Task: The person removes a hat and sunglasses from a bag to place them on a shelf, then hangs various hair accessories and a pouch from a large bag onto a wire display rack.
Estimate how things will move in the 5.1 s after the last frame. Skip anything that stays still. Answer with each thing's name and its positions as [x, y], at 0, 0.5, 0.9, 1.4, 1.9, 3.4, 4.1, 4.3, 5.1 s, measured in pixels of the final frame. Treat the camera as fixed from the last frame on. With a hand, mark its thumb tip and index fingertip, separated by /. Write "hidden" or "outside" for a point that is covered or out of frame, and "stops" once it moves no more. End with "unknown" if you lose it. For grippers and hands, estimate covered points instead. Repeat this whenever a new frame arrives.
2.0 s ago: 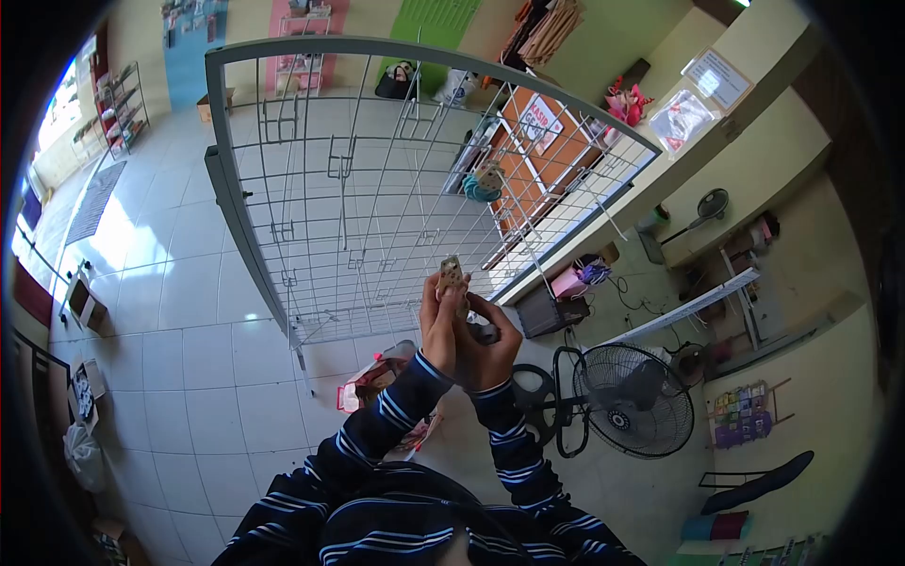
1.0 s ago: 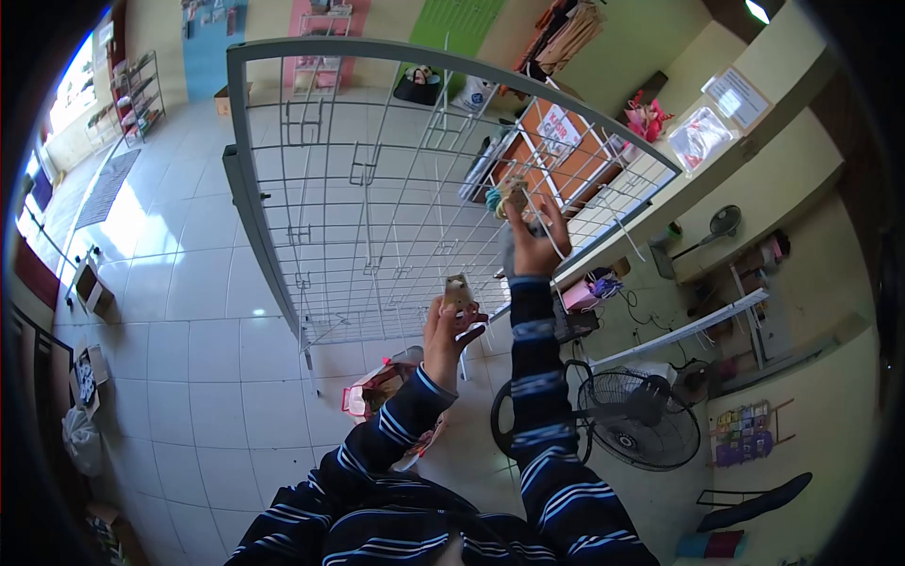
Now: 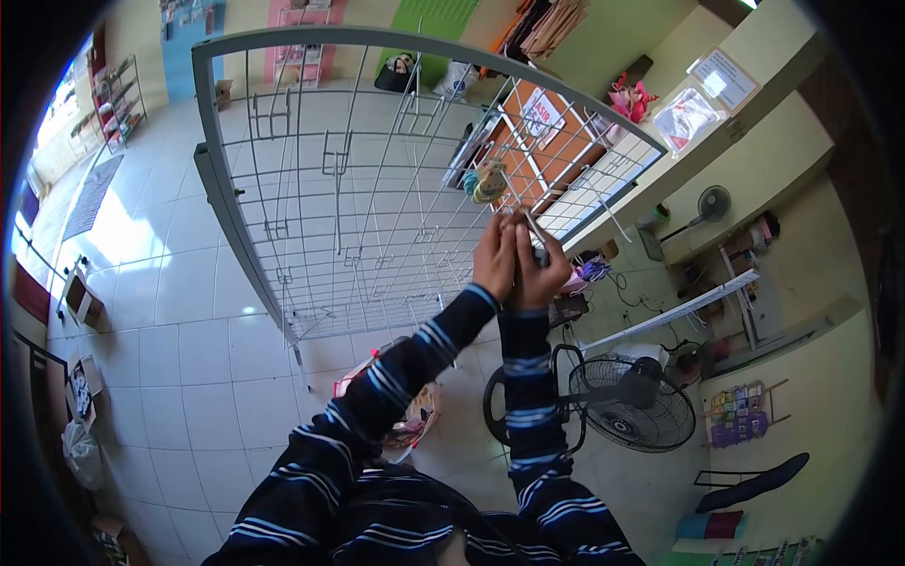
carded watermelon hair clip: [515, 218] [488, 189] stops
grey cloth: [539, 259] [503, 297] [415, 449] [426, 453] [443, 460] [499, 466] hidden hidden [345, 429]
beige hair clip display card: hidden hidden hidden hidden [421, 437] [497, 435] [312, 443] [295, 431] [316, 424]
gold claw hair clip: hidden hidden hidden hidden hidden [353, 368] [353, 368] [351, 367] [332, 408]
left hand: [509, 222]/[514, 219] [482, 217]/[469, 221] [385, 495]/[376, 481] [409, 518]/[403, 510] [421, 438]/[416, 424] [362, 478]/[341, 462] [316, 440]/[311, 436] [292, 430]/[292, 424] [317, 430]/[319, 426]
right hand: [523, 228]/[532, 223] [524, 259]/[531, 251] [410, 437]/[412, 432] [384, 437]/[382, 435] [432, 454]/[420, 439] [502, 433]/[500, 439] [346, 391]/[353, 379] [344, 368]/[351, 353] [332, 415]/[332, 392]

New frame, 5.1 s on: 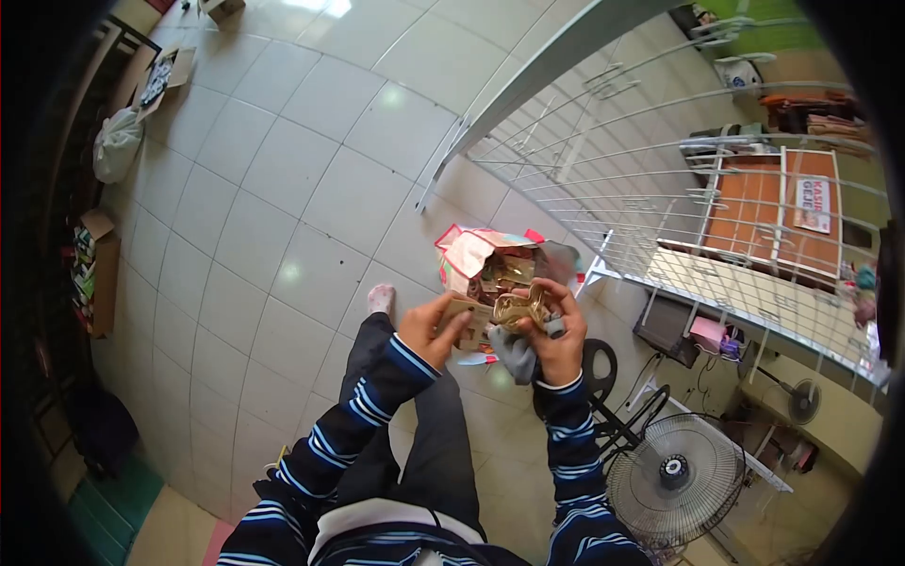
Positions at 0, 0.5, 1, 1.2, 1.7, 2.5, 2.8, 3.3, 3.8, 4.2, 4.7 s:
grey cloth: [515, 351] [641, 536] outside outside outside outside outside outside outside outside outside
beige hair clip display card: [470, 304] [604, 455] [696, 500] [694, 521] [682, 546] [663, 556] [676, 561] outside outside outside outside
gold claw hair clip: [520, 307] [657, 495] [647, 552] [656, 550] [646, 562] outside outside outside outside outside outside
left hand: [467, 315]/[470, 308] [614, 484]/[624, 469] [703, 530]/[708, 503] [697, 547]/[705, 527] outside/[690, 556] outside outside outside outside/[683, 565] outside/[670, 557] outside/[665, 565]
right hand: [517, 321]/[536, 283] [649, 509]/[695, 474] outside/[674, 536] outside/[682, 537] outside/[679, 550] outside/[673, 564] outside outside outside outside outside

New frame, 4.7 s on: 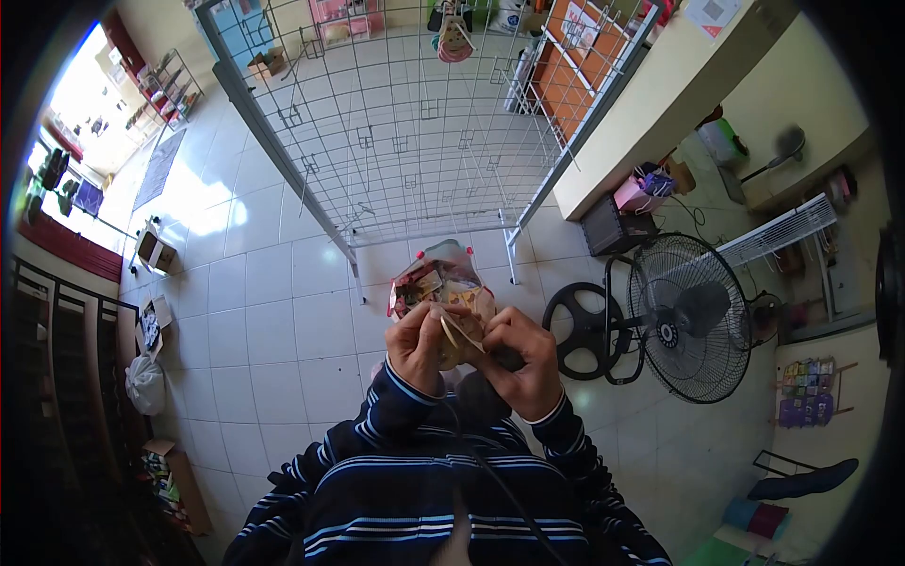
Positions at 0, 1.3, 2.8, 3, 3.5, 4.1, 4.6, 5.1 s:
grey cloth: [486, 388] [499, 181] [579, 95] [583, 90] [625, 149] [425, 374] [380, 384] [418, 329]
beige hair clip display card: [461, 333] [492, 108] [568, 57] stops
gold claw hair clip: [455, 347] [483, 126] [563, 68] [566, 65] stops
left hand: [432, 310]/[460, 310] [463, 115]/[465, 110] [554, 60]/[547, 57] [546, 57]/[549, 58] [544, 88]/[545, 94] [423, 373]/[422, 376] [379, 381]/[378, 383] [401, 300]/[403, 298]
right hand: [471, 354]/[485, 346] [508, 118]/[492, 117] [571, 57]/[571, 56] [576, 53]/[575, 52] [638, 108]/[632, 107] [438, 346]/[435, 338] [407, 292]/[412, 277] [422, 294]/[426, 277]

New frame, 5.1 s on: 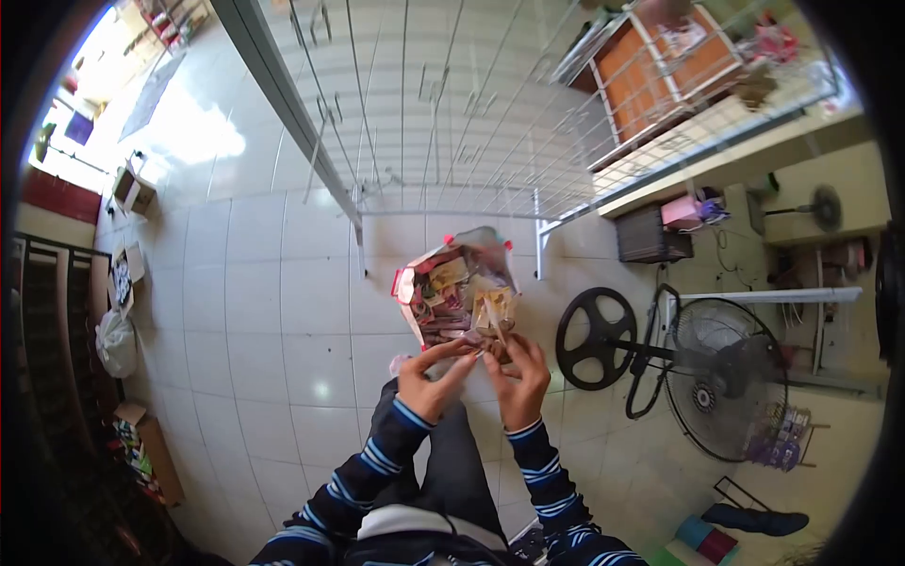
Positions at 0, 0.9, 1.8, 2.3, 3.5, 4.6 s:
grey cloth: [465, 375] [795, 190] [787, 175] [786, 169] hidden [653, 301]
carded dark brown hair clip: [491, 347] [813, 224] [805, 195] [805, 187] hidden [768, 113]
carded olive green hair clip: hidden hidden hidden hidden [466, 327] [677, 294]
left hand: [463, 360]/[463, 350] [814, 190]/[801, 184] [800, 168]/[792, 171] [801, 162]/[790, 162] [421, 394]/[421, 392] [689, 290]/[683, 267]
right hand: [494, 353]/[502, 329] [827, 197]/[808, 189] [815, 166]/[798, 159] [809, 157]/[796, 152] [456, 329]/[457, 321] [729, 284]/[714, 279]

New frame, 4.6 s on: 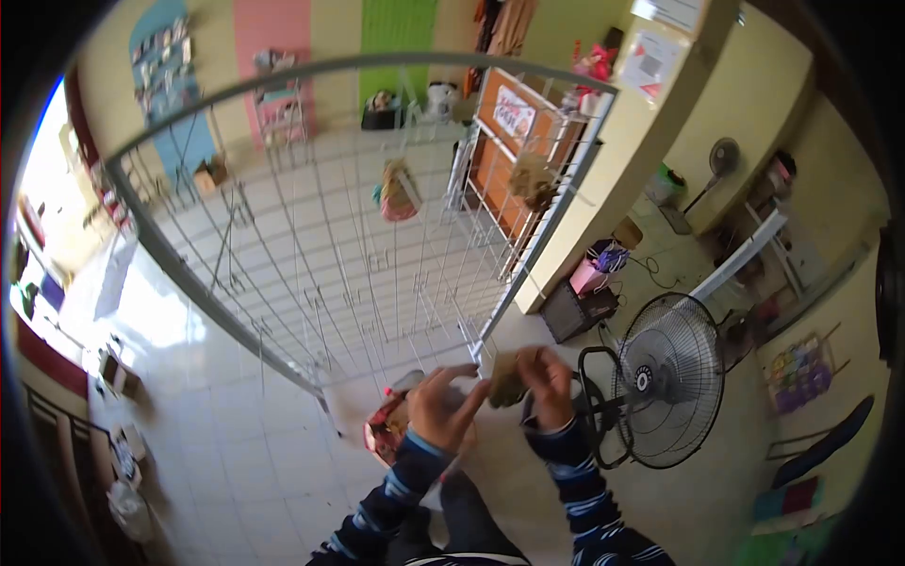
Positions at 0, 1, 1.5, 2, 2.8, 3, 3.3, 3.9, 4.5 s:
grey cloth: [452, 400] [554, 222] [521, 193] [457, 342] [395, 535] [400, 540] [401, 534] [401, 520] [398, 517]
carded olive green hair clip: [506, 379] [584, 229] [548, 204] [555, 203] stops
left hand: [480, 382]/[471, 370] [575, 209]/[563, 212] [542, 184]/[528, 186] [479, 326]/[466, 315] [403, 527]/[401, 526] [408, 533]/[406, 532] [409, 526]/[407, 525] [408, 513]/[407, 512] [405, 509]/[403, 508]
right hand: [523, 359]/[516, 360] [591, 206]/[580, 197] [553, 183]/[546, 180] [588, 208]/[574, 207] [433, 447]/[444, 438] [435, 448]/[454, 441] [436, 448]/[450, 438] [440, 444]/[435, 436] [444, 429]/[448, 425]

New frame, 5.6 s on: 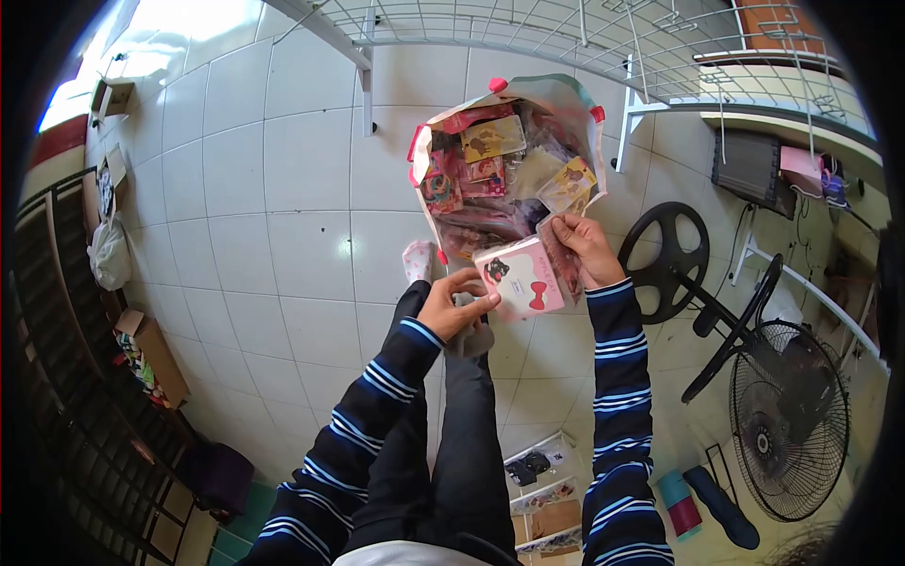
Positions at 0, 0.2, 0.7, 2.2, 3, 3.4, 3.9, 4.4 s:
pink packet with red bow print: [526, 275] [516, 271] [532, 196] hidden hidden hidden hidden hidden
large pink-trimmed shopping bag: [506, 177] [506, 177] [509, 185] [516, 199] stops
left hand: [500, 297]/[495, 286] [487, 293]/[483, 286] [433, 199]/[400, 180] unknown
right hand: [560, 220]/[546, 229] [562, 238]/[551, 230] [570, 192]/[580, 174] unknown

